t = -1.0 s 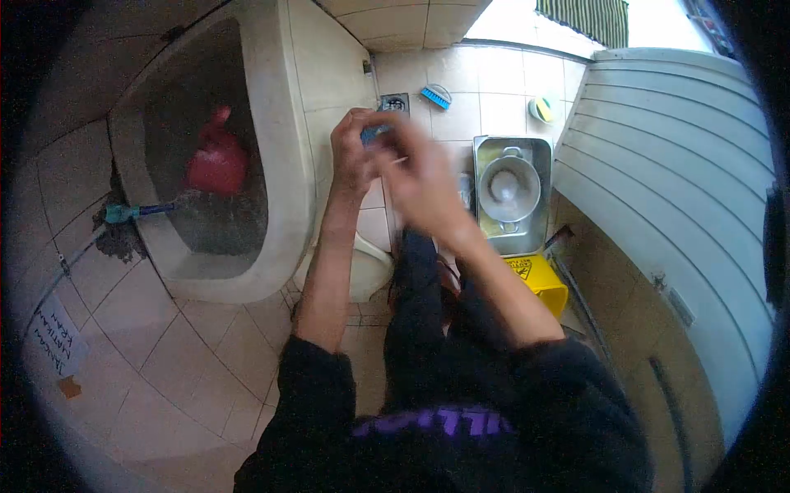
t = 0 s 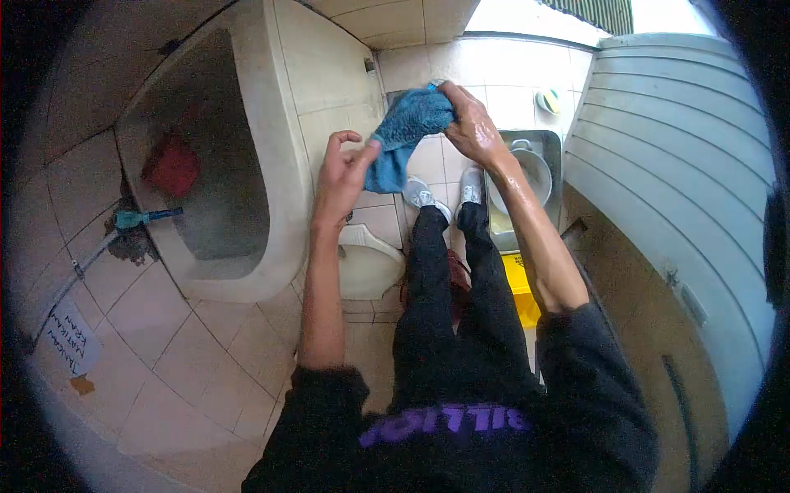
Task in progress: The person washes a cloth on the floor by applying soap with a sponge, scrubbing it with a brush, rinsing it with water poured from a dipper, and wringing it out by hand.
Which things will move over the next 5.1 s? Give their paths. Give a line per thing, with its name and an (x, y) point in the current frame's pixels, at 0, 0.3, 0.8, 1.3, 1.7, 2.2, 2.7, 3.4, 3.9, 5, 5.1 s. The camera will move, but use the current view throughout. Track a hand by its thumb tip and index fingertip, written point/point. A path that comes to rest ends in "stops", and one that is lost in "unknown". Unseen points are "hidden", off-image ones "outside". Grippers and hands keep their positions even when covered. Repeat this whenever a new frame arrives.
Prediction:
blue cloth: (405, 129) (405, 117) (390, 107) (419, 94) (427, 86) (415, 79) (418, 123) (421, 104) (415, 85) (435, 101) (427, 94)
left hand: (374, 146)/(365, 140) (422, 163)/(364, 112) (385, 129)/(384, 128) (412, 117)/(403, 108) (409, 95)/(408, 77) (404, 83)/(415, 81) (436, 153)/(436, 141) (417, 114)/(408, 96) (404, 101)/(401, 83) (415, 93)/(421, 82) (411, 89)/(424, 69)
right hand: (439, 115)/(437, 94) (421, 119)/(416, 92) (429, 138)/(427, 67) (434, 99)/(423, 75) (428, 113)/(435, 118) (431, 68)/(439, 63) (436, 119)/(402, 101) (429, 109)/(430, 100) (427, 113)/(422, 65) (426, 125)/(429, 127) (422, 113)/(420, 118)

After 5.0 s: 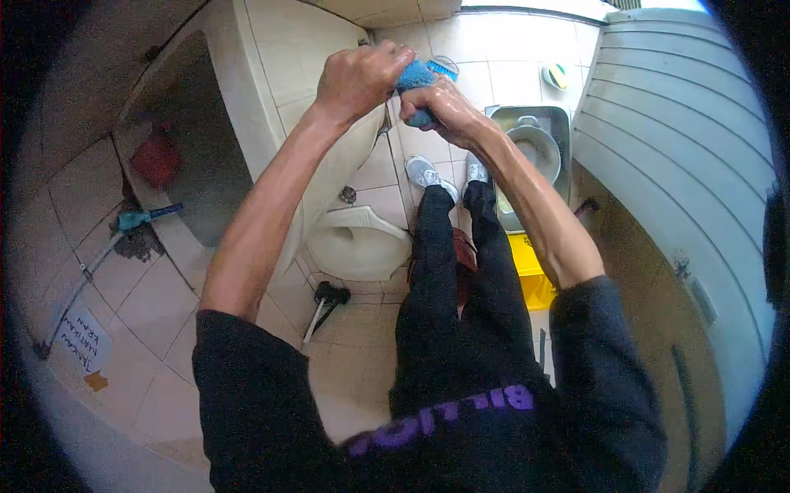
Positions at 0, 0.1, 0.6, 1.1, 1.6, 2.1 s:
blue cloth: (415, 80) (405, 74) (404, 94) (388, 101) (440, 297) hidden
left hand: (393, 73)/(398, 62) (388, 69)/(400, 47) (368, 93)/(364, 70) (363, 127)/(366, 107) (292, 203)/(277, 169) unknown
right hand: (405, 107)/(409, 108) (398, 95)/(398, 100) (419, 100)/(421, 76) (396, 131)/(391, 96) (566, 243)/(549, 134) unknown

